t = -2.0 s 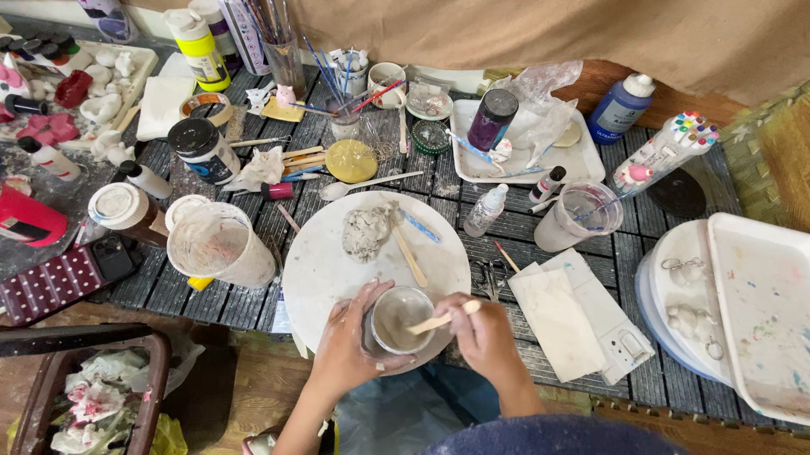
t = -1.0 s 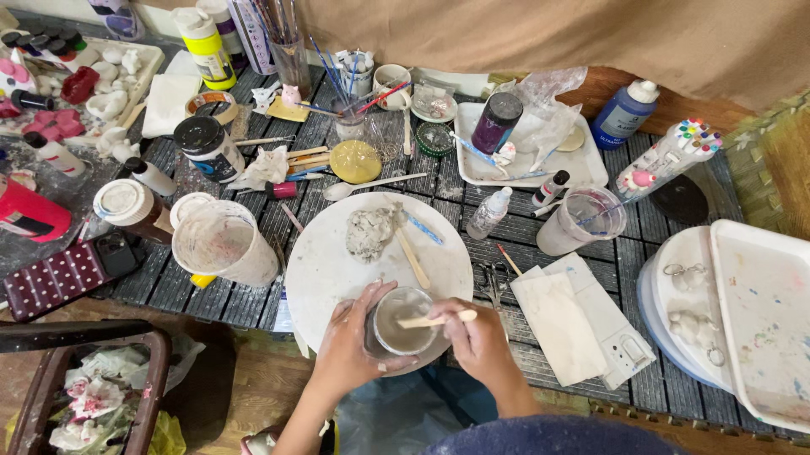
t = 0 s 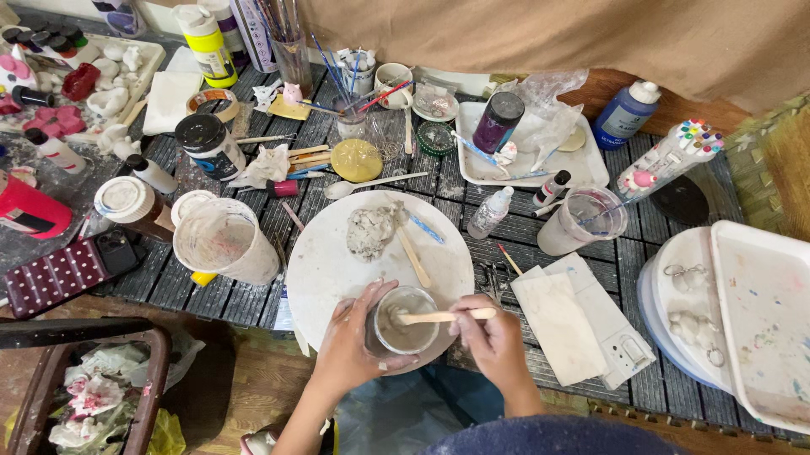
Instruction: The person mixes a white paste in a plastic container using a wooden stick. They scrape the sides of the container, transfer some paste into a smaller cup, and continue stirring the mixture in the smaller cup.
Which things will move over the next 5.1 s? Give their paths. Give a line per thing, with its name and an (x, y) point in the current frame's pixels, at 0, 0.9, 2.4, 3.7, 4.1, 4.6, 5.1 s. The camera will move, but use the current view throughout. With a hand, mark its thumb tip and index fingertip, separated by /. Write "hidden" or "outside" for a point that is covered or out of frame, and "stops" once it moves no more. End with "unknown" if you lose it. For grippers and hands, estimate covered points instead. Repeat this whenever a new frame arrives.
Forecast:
wooden stirring stick: (443, 316) (442, 336) (449, 335) (449, 324) (438, 325) stops
right hand: (459, 314)/(453, 309) (452, 326)/(450, 336) (461, 314)/(456, 332) (458, 297)/(450, 320) (448, 310)/(444, 323) (445, 308)/(446, 325) (443, 305)/(441, 316)

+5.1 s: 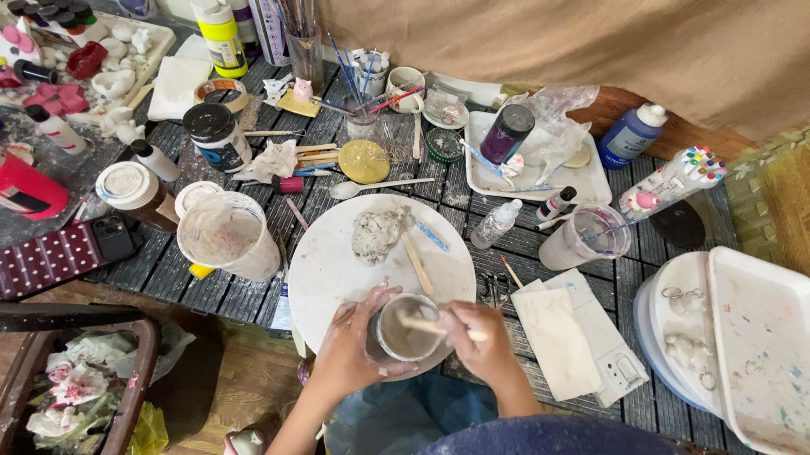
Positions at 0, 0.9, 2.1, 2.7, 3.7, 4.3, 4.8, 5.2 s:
small plastic cup of grey-white paste: (408, 329) (407, 329) (404, 325) (404, 325) (363, 295) (373, 296) stops
wooden stirring stick: (442, 329) (453, 330) (449, 327) (443, 322) (410, 305) (409, 300) (413, 314) (424, 297)
left hand: (414, 373)/(381, 284) (413, 373)/(382, 286) (400, 240)/(395, 208) (386, 315)/(385, 235) (386, 320)/(340, 264) (390, 321)/(348, 265) stops
right hand: (449, 314)/(445, 325) (455, 308)/(448, 315) (454, 305)/(449, 323) (448, 303)/(447, 315) (418, 310)/(419, 301) (428, 322)/(430, 314) (443, 309)/(426, 315) (461, 308)/(445, 302)

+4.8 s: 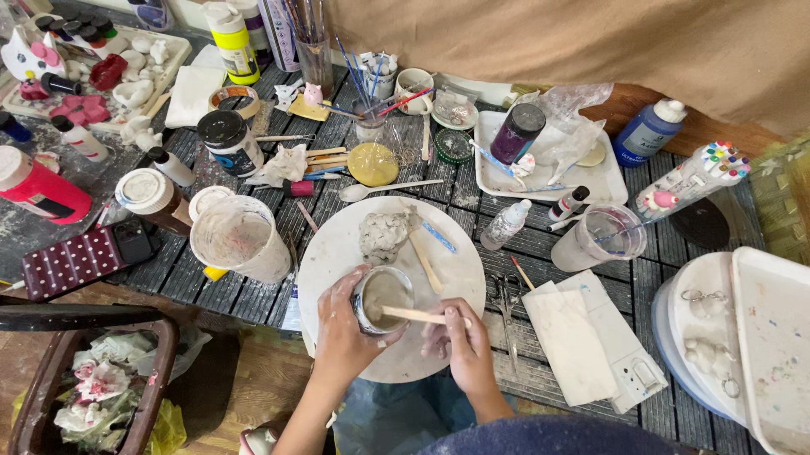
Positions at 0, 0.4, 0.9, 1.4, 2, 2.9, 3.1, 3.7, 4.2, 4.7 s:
wooden stirring stick: (421, 316) (432, 299) (425, 301) (429, 306) (424, 303) (417, 302) (421, 308) (419, 301) stops
right hand: (452, 311)/(435, 317) (470, 311)/(453, 305) (453, 312)/(438, 309) (453, 307)/(439, 308) (451, 304)/(437, 306) (441, 310)/(430, 305) (446, 305)/(432, 309) (444, 305)/(432, 304) (448, 296)/(434, 300) (446, 292)/(434, 301)

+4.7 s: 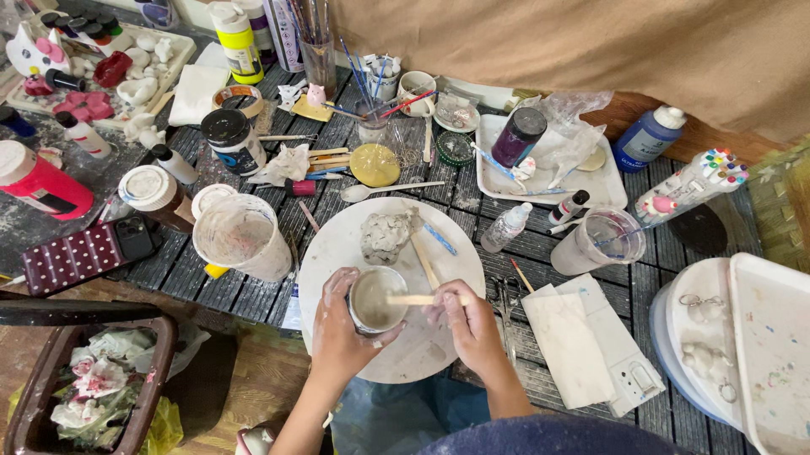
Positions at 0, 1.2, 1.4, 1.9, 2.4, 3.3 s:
wooden stirring stick: (425, 300) (431, 297) (431, 298) (446, 301) (448, 304) (481, 305)
right hand: (447, 293)/(435, 301) (465, 289)/(451, 298) (472, 289)/(456, 299) (497, 296)/(479, 299) (475, 314)/(468, 310) (515, 311)/(504, 311)

